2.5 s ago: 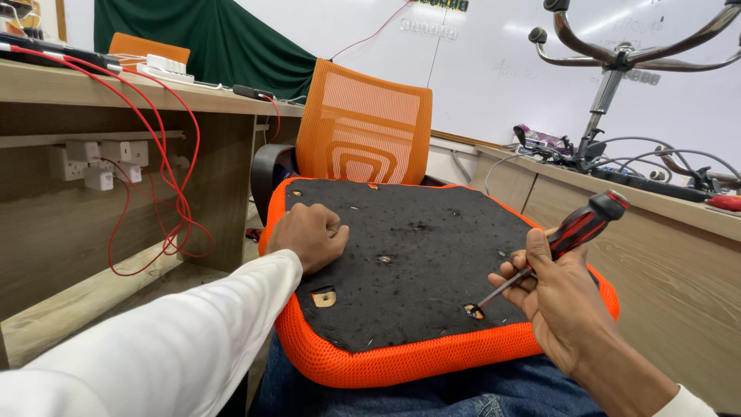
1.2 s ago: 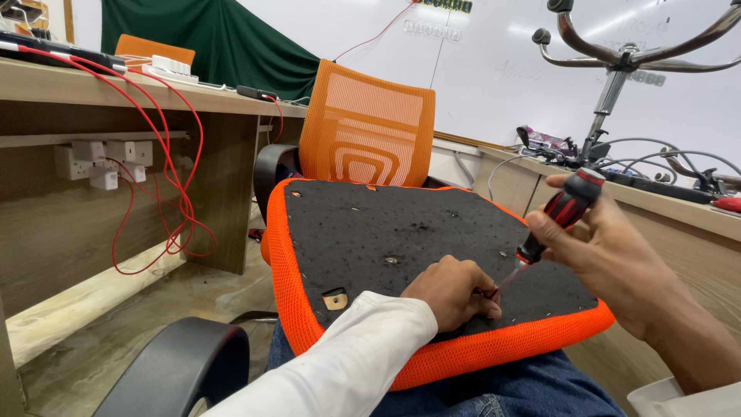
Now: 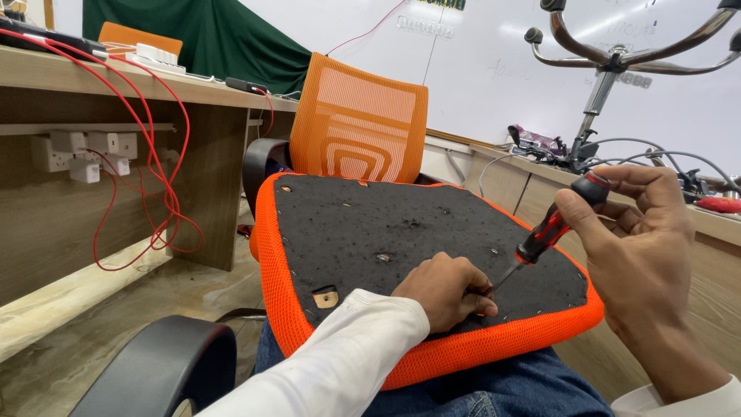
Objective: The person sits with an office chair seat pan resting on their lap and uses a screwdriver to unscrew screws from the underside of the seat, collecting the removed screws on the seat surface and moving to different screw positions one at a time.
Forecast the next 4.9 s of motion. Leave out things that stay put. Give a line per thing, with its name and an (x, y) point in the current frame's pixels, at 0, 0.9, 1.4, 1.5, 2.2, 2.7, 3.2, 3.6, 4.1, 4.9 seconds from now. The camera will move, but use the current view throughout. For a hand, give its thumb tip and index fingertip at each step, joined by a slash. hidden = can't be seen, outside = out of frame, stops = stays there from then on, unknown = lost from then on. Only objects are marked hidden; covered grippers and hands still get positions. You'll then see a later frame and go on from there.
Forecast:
right hand: (566, 200)/(598, 179) (561, 200)/(596, 177) (560, 199)/(596, 184) (567, 190)/(592, 171) (579, 180)/(595, 179) (580, 178)/(591, 174) (579, 178)/(597, 175) (594, 186)/(599, 177) (593, 188)/(601, 178) (559, 189)/(600, 181)

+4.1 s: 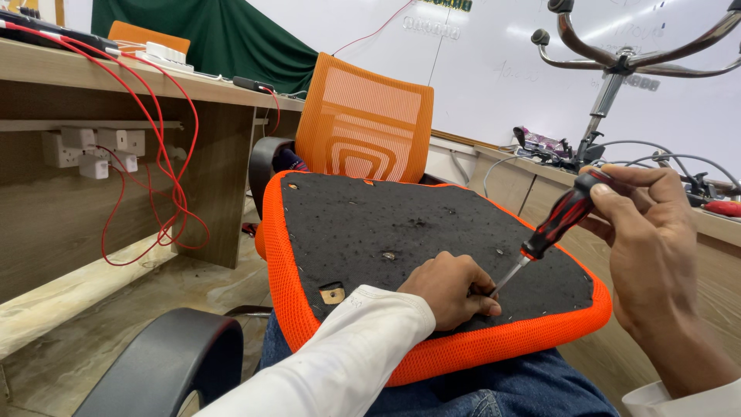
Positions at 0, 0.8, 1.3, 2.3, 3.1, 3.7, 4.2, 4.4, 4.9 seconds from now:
red and black screwdriver: (549, 232) (545, 236) (547, 238) (547, 234) (545, 232) (533, 233) (538, 233) (537, 231) (531, 232)
left hand: (500, 313)/(495, 301) (499, 317)/(492, 304) (498, 318)/(492, 303) (499, 318)/(491, 305) (495, 295)/(499, 291) (494, 296)/(501, 294) (495, 305)/(496, 295) (497, 307)/(492, 292) (501, 307)/(493, 296)
right hand: (602, 188)/(610, 178) (568, 189)/(609, 182) (568, 198)/(606, 182) (583, 202)/(603, 174) (566, 197)/(597, 171) (541, 198)/(573, 163) (552, 198)/(578, 164) (567, 197)/(580, 165) (547, 205)/(568, 166)

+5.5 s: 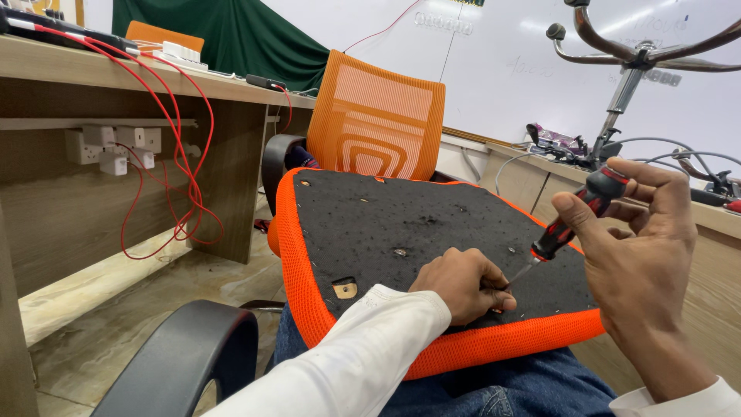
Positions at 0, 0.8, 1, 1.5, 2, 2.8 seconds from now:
red and black screwdriver: (557, 234) (552, 229) (551, 231) (562, 237) (573, 238) (570, 238)
right hand: (559, 202)/(610, 172) (578, 202)/(604, 161) (581, 203)/(602, 164) (588, 208)/(620, 175) (610, 208)/(627, 175) (611, 220)/(626, 187)

